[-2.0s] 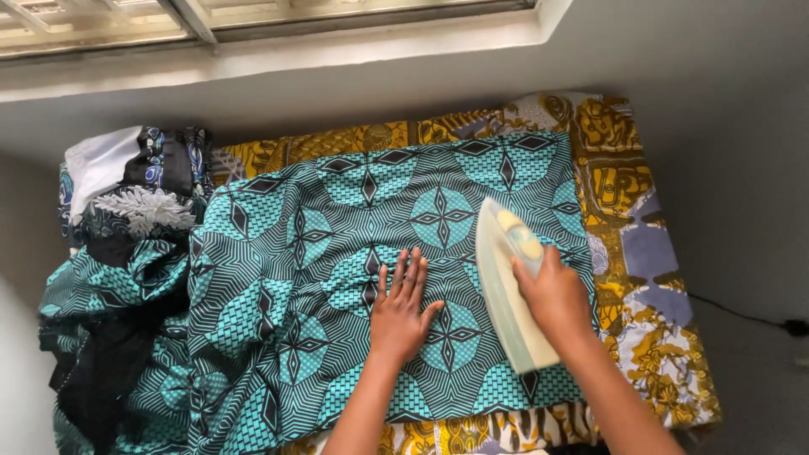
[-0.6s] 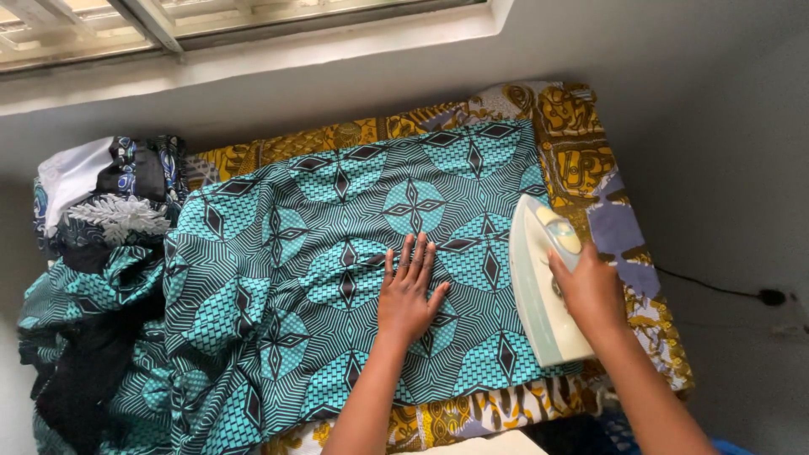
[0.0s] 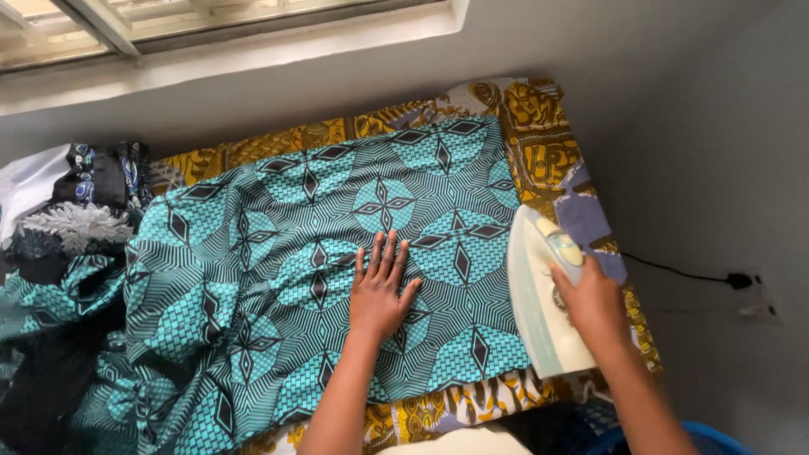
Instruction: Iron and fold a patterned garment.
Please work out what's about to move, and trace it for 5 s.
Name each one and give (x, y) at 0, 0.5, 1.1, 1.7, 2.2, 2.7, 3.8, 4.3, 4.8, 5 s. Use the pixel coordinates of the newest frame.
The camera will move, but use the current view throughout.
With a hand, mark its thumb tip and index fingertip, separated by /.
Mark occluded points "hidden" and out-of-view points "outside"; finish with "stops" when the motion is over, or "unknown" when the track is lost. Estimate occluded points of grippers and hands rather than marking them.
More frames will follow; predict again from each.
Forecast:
cream and green clothes iron: (551, 291) (447, 340) (410, 349) (542, 326) (599, 142) (595, 44) (591, 54) stops
left hand: (420, 277)/(404, 236) (338, 352)/(310, 318) (288, 363)/(281, 334) (292, 364)/(280, 336) (295, 357)/(279, 330) (479, 298)/(463, 276) (534, 314)/(524, 300) (426, 277)/(446, 273) (411, 316)/(367, 285) (490, 319)/(453, 313)
right hand: (547, 263)/(572, 265) (429, 358)/(444, 330) (404, 377)/(408, 345) (529, 320)/(546, 290) (601, 165)/(628, 134) (648, 74)/(620, 53) (522, 243)/(536, 237) (435, 248)/(430, 196) (437, 198)/(445, 179) (433, 182)/(445, 170)

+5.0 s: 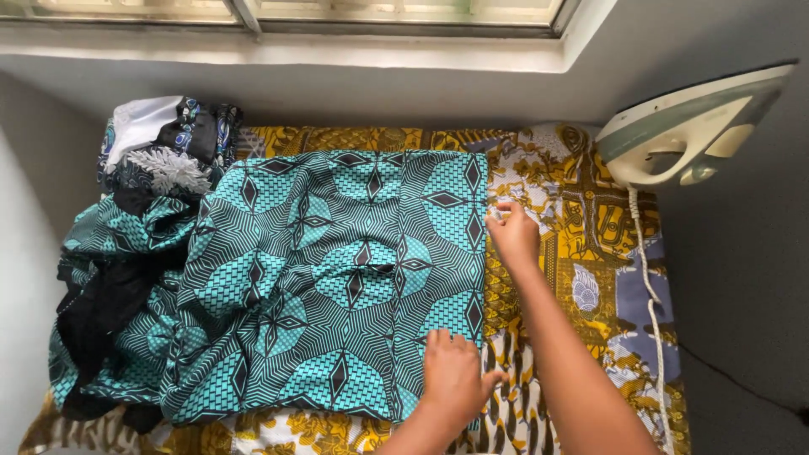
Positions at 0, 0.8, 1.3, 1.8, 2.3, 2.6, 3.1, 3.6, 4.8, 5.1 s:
teal and black patterned garment: (322, 286) (383, 299) (376, 304) (376, 294) (377, 276) (382, 283) (373, 286) stops
left hand: (507, 371)/(471, 353) (617, 416)/(610, 402) (598, 385)/(592, 374) (456, 179)/(451, 164) (395, 151)/(384, 145) (354, 166)/(330, 147) (369, 176)/(350, 171) (322, 173)/(314, 170) (411, 376)/(402, 328) (401, 444)/(435, 400)
right hand: (486, 217)/(501, 208) (576, 226)/(597, 214) (600, 245)/(628, 234) (597, 207)/(606, 203) (589, 206)/(620, 193) (574, 204)/(593, 188) (592, 198)/(596, 186) (541, 190)/(544, 174) (531, 403)/(544, 366) (551, 446)/(551, 411)

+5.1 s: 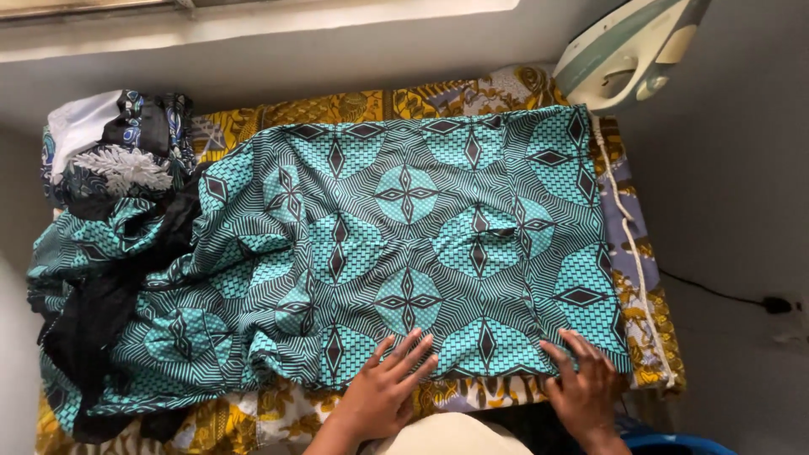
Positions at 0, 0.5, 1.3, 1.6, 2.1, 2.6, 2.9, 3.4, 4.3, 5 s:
cream and green clothes iron: (626, 53) (626, 53) (638, 50) (684, 41) (450, 171) (486, 168) (487, 180) (485, 168) (453, 221) (378, 174)
left hand: (406, 401)/(432, 353) (405, 395)/(430, 355) (412, 292)/(398, 254) (411, 295)/(396, 258) (375, 159)/(367, 130) (372, 166)/(360, 131) (370, 165)/(360, 131) (370, 166)/(359, 131) (354, 205)/(331, 174) (307, 161)/(299, 136)
right hand: (549, 376)/(543, 343) (602, 373)/(581, 345) (622, 82)/(647, 59) (686, 78)/(700, 70) (431, 126)/(442, 148) (477, 120)/(486, 144) (479, 130)/(487, 158) (480, 113)/(487, 141) (432, 191)/(443, 199) (345, 155)/(372, 161)

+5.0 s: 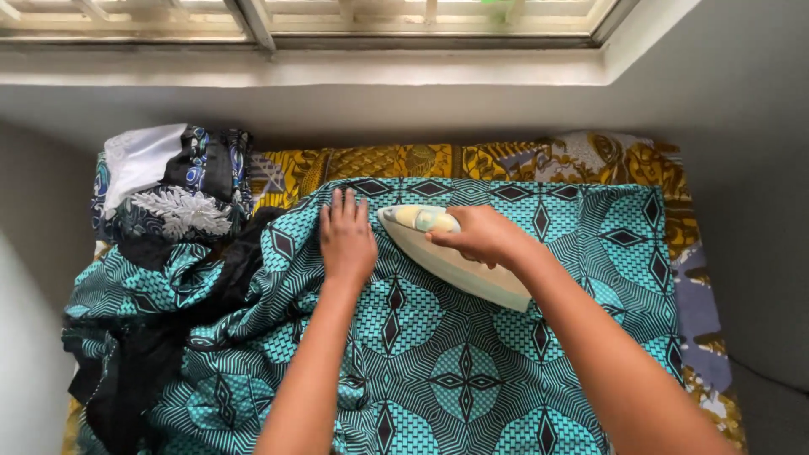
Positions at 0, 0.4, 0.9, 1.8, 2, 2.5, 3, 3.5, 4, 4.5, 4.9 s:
cream and green clothes iron: (453, 255) (440, 254) (517, 293) (454, 379) (517, 382) (558, 414) (487, 440) (420, 430) outside outside outside
left hand: (367, 224)/(361, 196) (357, 222)/(346, 191) (352, 226)/(349, 188) (342, 330)/(333, 297) (342, 331)/(334, 296) (339, 329)/(334, 296) (371, 410)/(394, 368) (318, 419)/(319, 384) stops
right hand: (426, 239)/(449, 242) (407, 224)/(434, 232) (498, 252)/(513, 268) (432, 344)/(455, 344) (508, 345)/(521, 352) (560, 373)/(573, 391) (471, 409)/(489, 407) (380, 418)/(415, 399) outside/(427, 448) outside outside/(527, 452)

